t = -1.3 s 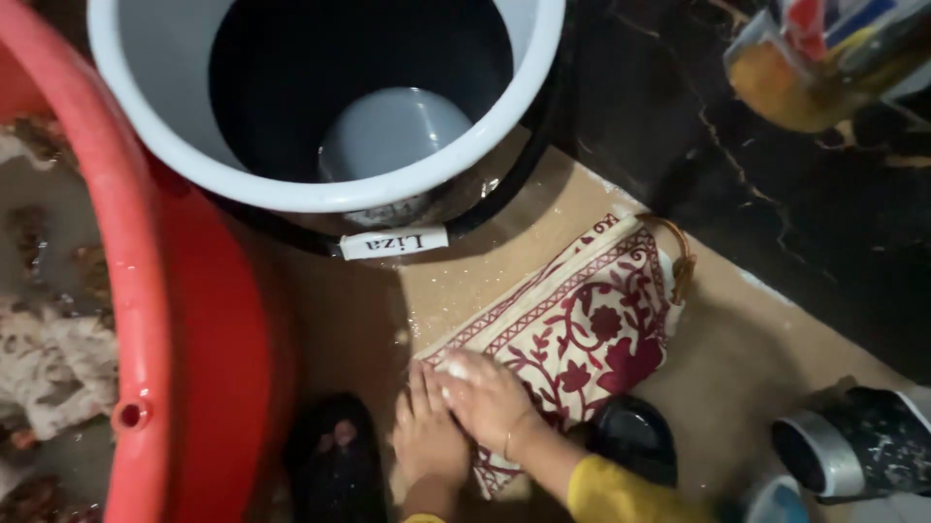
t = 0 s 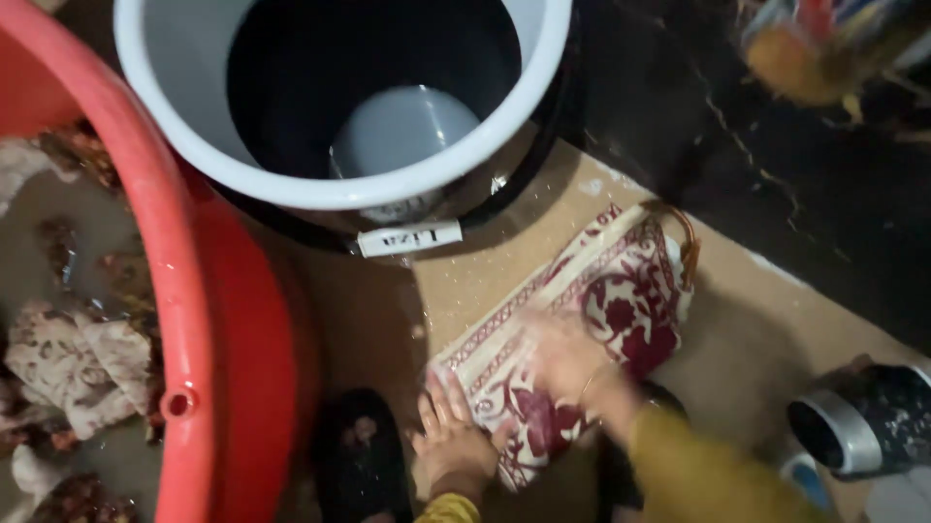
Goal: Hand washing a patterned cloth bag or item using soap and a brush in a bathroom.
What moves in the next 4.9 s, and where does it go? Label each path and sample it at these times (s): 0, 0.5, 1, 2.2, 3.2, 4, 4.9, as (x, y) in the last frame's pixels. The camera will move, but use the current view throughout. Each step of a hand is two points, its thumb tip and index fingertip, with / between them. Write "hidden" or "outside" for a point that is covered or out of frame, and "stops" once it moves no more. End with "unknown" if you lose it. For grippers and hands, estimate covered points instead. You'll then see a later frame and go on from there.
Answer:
cream and maroon floral cloth bag: (564, 337) (569, 337) (565, 330) (565, 328) (555, 331) (566, 323) (564, 310)
white soap bar: hidden (556, 317) (569, 281) (576, 287) (531, 401) stops
blue and white scrub brush: (804, 478) (804, 478) (804, 478) (804, 478) (602, 298) (520, 296) (563, 226)
left hand: (512, 430)/(443, 373) (510, 418)/(438, 368) (516, 417)/(447, 362) (516, 417)/(448, 358) (490, 374)/(467, 359) (481, 364)/(467, 369) (481, 358)/(467, 358)
right hand: (543, 377)/(529, 361) (545, 329)/(559, 300) (556, 298)/(571, 271) (533, 346)/(527, 338) (587, 337)/(604, 282) (578, 290)/(577, 265) (550, 288)/(541, 239)

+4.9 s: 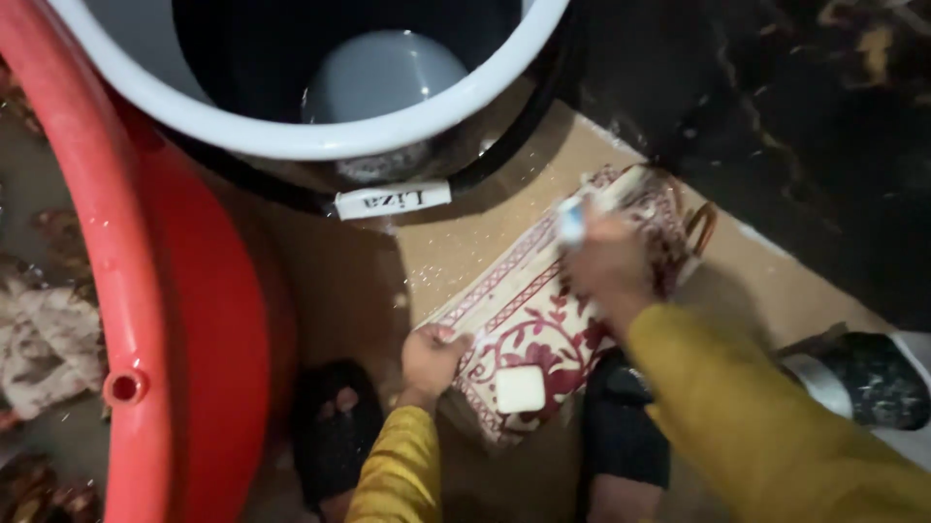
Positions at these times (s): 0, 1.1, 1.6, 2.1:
cream and maroon floral cloth bag: (553, 298) (560, 322) (568, 318) (580, 313)
blue and white scrub brush: (572, 224) (609, 229) (541, 319) (489, 372)
left hand: (468, 344)/(454, 344) (471, 357)/(458, 361) (467, 401)/(464, 393) (477, 407)/(478, 409)
right hand: (542, 278)/(535, 227) (606, 262)/(605, 219) (538, 347)/(548, 292) (499, 406)/(489, 353)

